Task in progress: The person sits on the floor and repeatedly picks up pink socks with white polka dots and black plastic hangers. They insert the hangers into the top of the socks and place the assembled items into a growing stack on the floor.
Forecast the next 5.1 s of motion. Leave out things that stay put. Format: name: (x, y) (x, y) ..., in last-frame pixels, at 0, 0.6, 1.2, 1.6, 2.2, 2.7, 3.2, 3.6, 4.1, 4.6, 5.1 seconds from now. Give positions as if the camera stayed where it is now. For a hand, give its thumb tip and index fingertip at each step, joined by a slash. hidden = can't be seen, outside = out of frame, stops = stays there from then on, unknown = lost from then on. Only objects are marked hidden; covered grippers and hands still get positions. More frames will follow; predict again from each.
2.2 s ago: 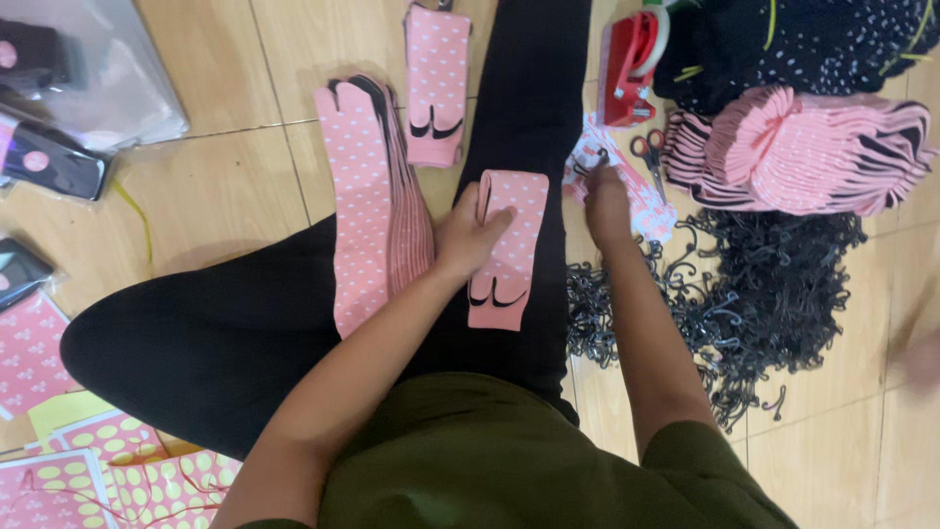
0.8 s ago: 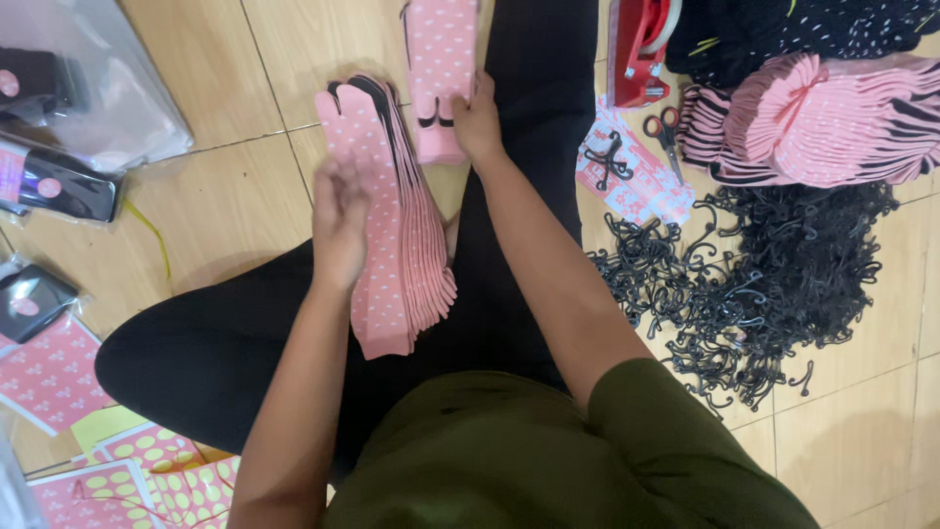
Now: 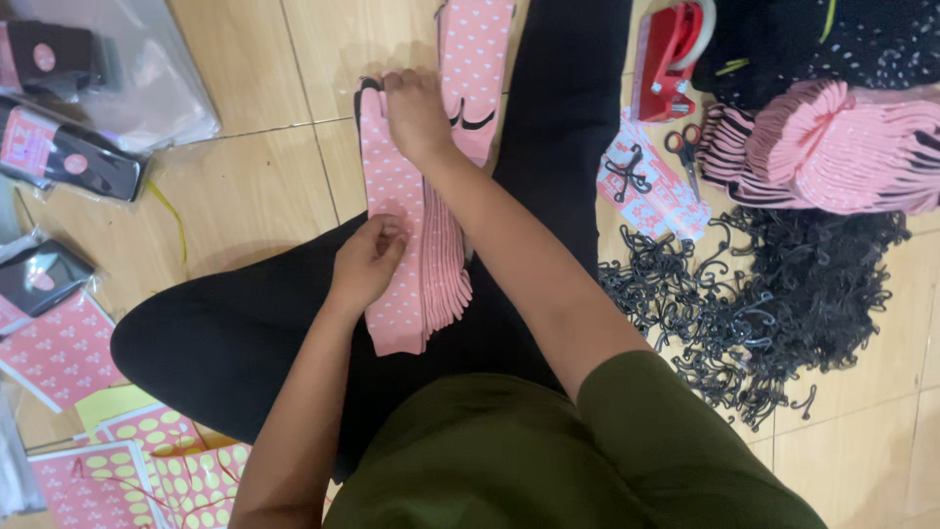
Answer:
pink polka-dot sock pair: (394, 206) (550, 192) (577, 249) (567, 250) (555, 251) (574, 258) (523, 238) (513, 212) (470, 158) (474, 72) (476, 84)
black plastic sock hanger: hidden hidden hidden hidden (659, 251) (640, 173) (517, 146) (492, 142) (472, 62) outside outside
left hand: (400, 240)/(403, 229) (499, 301)/(501, 282) (566, 245)/(584, 202) (560, 222)/(550, 169) (561, 217)/(552, 196) (581, 228)/(573, 198) (523, 204)/(512, 164) (506, 197)/(490, 156) (461, 145)/(458, 115) (415, 260)/(413, 236) (421, 279)/(417, 250)
right hand: (407, 104)/(388, 89) (625, 44)/(623, 46) (565, 304)/(548, 289) (647, 252)/(662, 244) (655, 262)/(657, 259) (652, 164)/(649, 154) (543, 132)/(530, 145) (528, 128)/(505, 139) (490, 176)/(518, 122) (484, 111)/(516, 71) (410, 105)/(399, 88)

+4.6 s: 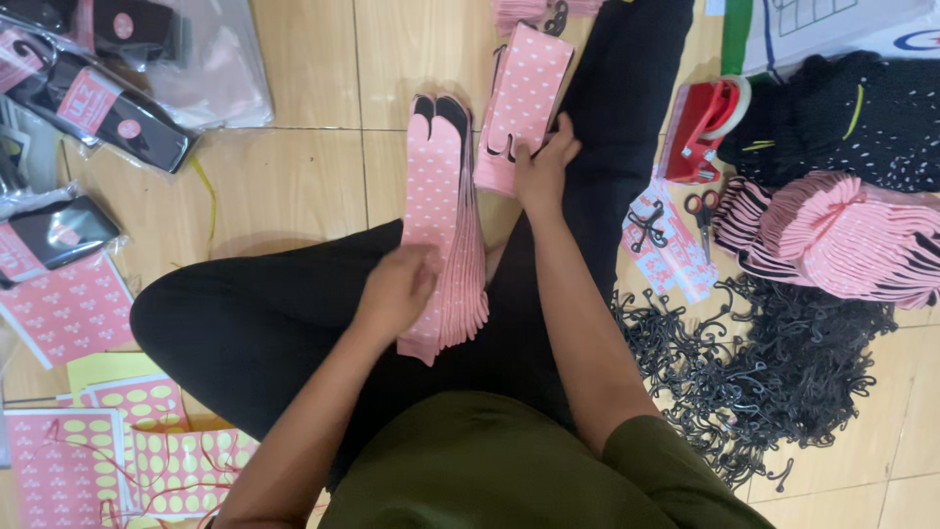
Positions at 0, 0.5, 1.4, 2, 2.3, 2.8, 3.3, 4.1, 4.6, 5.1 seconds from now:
pink polka-dot sock pair: (430, 213) (430, 218) (581, 236) (612, 221) (601, 233) (602, 291) (587, 295) (584, 297) (590, 301) (599, 301)
left hand: (438, 272)/(439, 249) (441, 291)/(442, 263) (516, 328)/(522, 304) (525, 343)/(510, 348) (534, 362)/(521, 336) (597, 298)/(613, 265) (587, 265)/(565, 215) (586, 260)/(578, 236) (594, 262)/(588, 240) (606, 267)/(597, 249)
right hand: (523, 144)/(560, 113) (455, 126)/(448, 109) (654, 124)/(646, 112) (699, 106)/(709, 108) (667, 107)/(663, 104) (570, 345)/(562, 335) (670, 325)/(665, 315) (701, 353)/(689, 346) (606, 233)/(607, 218) (645, 211)/(633, 194)

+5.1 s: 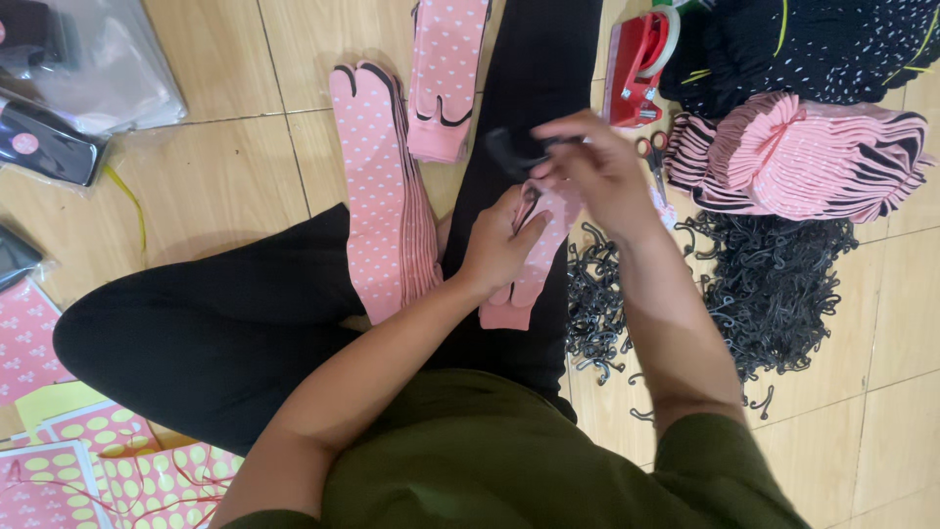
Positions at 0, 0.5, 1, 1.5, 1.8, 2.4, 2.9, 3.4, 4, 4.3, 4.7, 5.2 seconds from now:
pink polka-dot sock pair: (536, 250) (530, 248) (519, 233) (454, 42) (459, 61) (448, 82) stops
pink polka-dot sock pair: (373, 191) (373, 191) (373, 191) (373, 191) (373, 191) (356, 213) (523, 191) (527, 239) (524, 259) stops
black plastic sock hanger: (521, 148) (505, 170) (532, 153) (493, 32) outside outside hidden hidden hidden hidden hidden hidden
left hand: (544, 216)/(535, 200) (538, 213)/(528, 193) (513, 196)/(514, 182) (385, 131)/(361, 97) (396, 262)/(400, 234) (361, 203)/(326, 175) (461, 308)/(466, 298) (492, 262)/(494, 237) (531, 226)/(507, 177) (536, 231)/(521, 202) stops
right hand: (567, 150)/(551, 133) (540, 156)/(512, 161) (572, 148)/(546, 137) (472, 103)/(496, 69) (449, 103)/(481, 52) (382, 139)/(371, 118) (589, 67)/(592, 56) (561, 257)/(564, 245) (589, 244)/(602, 242) (611, 196)/(609, 199) (631, 250)/(629, 255) (642, 292)/(641, 298)

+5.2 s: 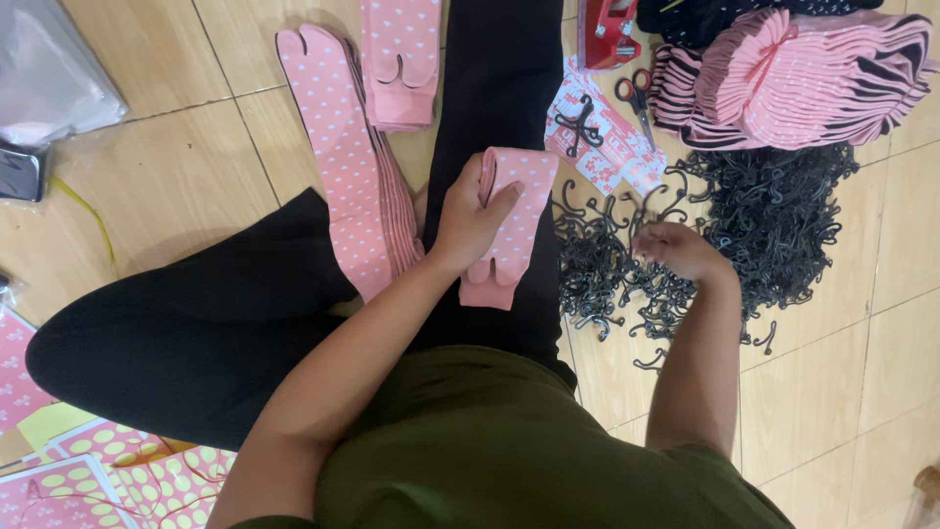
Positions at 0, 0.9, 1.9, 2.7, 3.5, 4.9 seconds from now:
pink polka-dot sock pair: (508, 225) (518, 226) outside (410, 25) stops
pink polka-dot sock pair: (339, 159) (339, 159) (339, 159) (346, 171) (510, 103) (513, 233)
black plastic sock hanger: (640, 228) (504, 124) hidden outside hidden hidden
left hand: (516, 186)/(504, 160) (529, 189)/(514, 159) (344, 81)/(312, 42) (363, 223)/(367, 203) (429, 252)/(430, 233) (524, 197)/(509, 170)
right hand: (637, 240)/(636, 247) (536, 136)/(522, 123) (429, 60)/(457, 21) (332, 51)/(322, 46) outside (613, 129)/(619, 122)

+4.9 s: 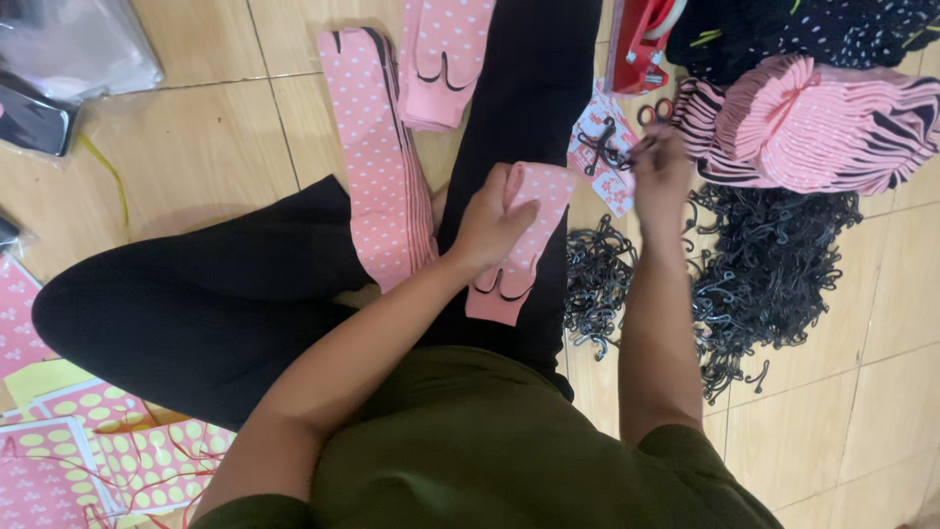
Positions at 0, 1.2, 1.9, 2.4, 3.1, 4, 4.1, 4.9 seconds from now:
pink polka-dot sock pair: (524, 240) (503, 204) (455, 13) outside (431, 38) stops
pink polka-dot sock pair: (373, 159) (373, 159) (373, 159) (373, 159) (431, 107) (524, 212) (528, 224) (519, 236)
black plastic sock hanger: (634, 151) (525, 106) outside outside outside hidden hidden hidden
left hand: (538, 206)/(526, 178) (500, 167)/(500, 144) (417, 86)/(400, 51) (433, 84)/(391, 30) (396, 216)/(370, 181) (480, 247)/(477, 223) (518, 225)/(528, 192) (530, 206)/(518, 173)
right hand: (632, 150)/(638, 144) (541, 141)/(569, 97) (484, 38)/outside outside (477, 38)/(457, 19) (556, 237)/(557, 226) (520, 280)/(515, 269) (642, 171)/(648, 166)

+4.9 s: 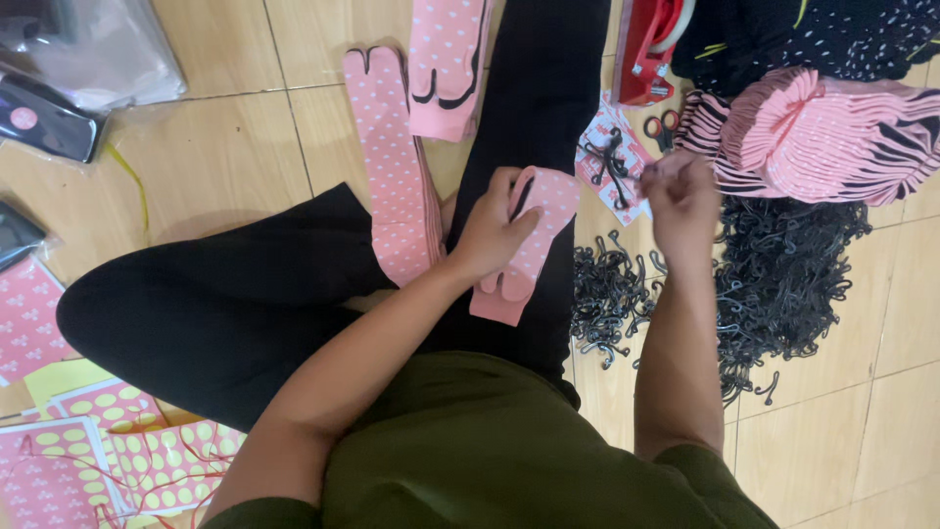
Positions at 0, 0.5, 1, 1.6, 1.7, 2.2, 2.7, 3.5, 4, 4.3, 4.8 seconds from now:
pink polka-dot sock pair: (526, 242) (519, 244) (522, 244) (534, 247) (530, 249) (510, 234) (508, 227) (487, 201) (465, 2) (477, 26) (474, 16)
black plastic sock hanger: hidden hidden (604, 250) (545, 142) (541, 147) (517, 131) (505, 146) (509, 129) outside outside hidden
left hand: (537, 214)/(525, 181) (529, 207)/(521, 175) (533, 207)/(526, 174) (552, 214)/(545, 183) (548, 211)/(540, 181) (523, 196)/(515, 167) (522, 190)/(513, 165) (479, 180)/(482, 157) (424, 8)/outside (462, 74)/(428, 15) (449, 132)/(433, 85)
right hand: (648, 179)/(654, 174) (664, 204)/(664, 201) (602, 248)/(618, 259) (564, 155)/(559, 136) (561, 151)/(552, 138) (536, 134)/(527, 130) (523, 142)/(516, 145) (522, 115)/(519, 110) (471, 71)/(497, 38) (477, 80)/(521, 32) (456, 8)/outside

